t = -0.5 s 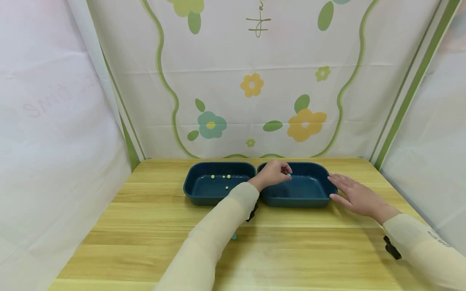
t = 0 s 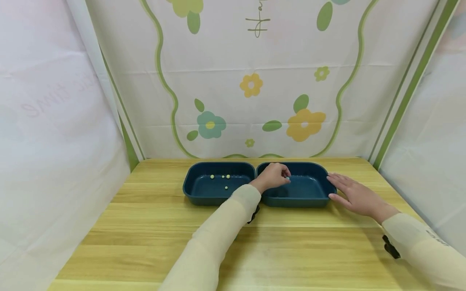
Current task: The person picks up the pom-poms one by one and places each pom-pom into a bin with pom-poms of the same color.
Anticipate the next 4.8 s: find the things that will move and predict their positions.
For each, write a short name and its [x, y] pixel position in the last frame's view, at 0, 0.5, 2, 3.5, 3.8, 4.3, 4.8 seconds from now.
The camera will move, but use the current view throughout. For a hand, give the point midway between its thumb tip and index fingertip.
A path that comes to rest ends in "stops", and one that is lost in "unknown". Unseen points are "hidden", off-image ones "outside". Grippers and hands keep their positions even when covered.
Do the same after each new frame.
light blue pom-pom: [287, 179] [287, 190] stops
left hand: [292, 181] [292, 180] [249, 193] [236, 239] stops

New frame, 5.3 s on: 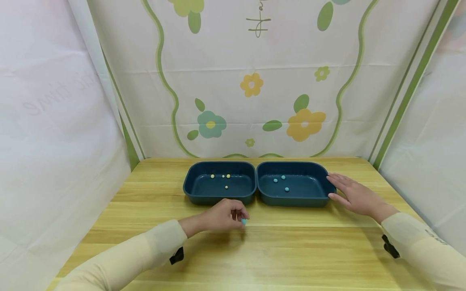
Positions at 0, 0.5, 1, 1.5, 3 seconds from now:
light blue pom-pom: [244, 221] [261, 202] [274, 187] [282, 179] [279, 187]
left hand: [246, 225] [264, 206] [278, 191] [285, 182] unknown

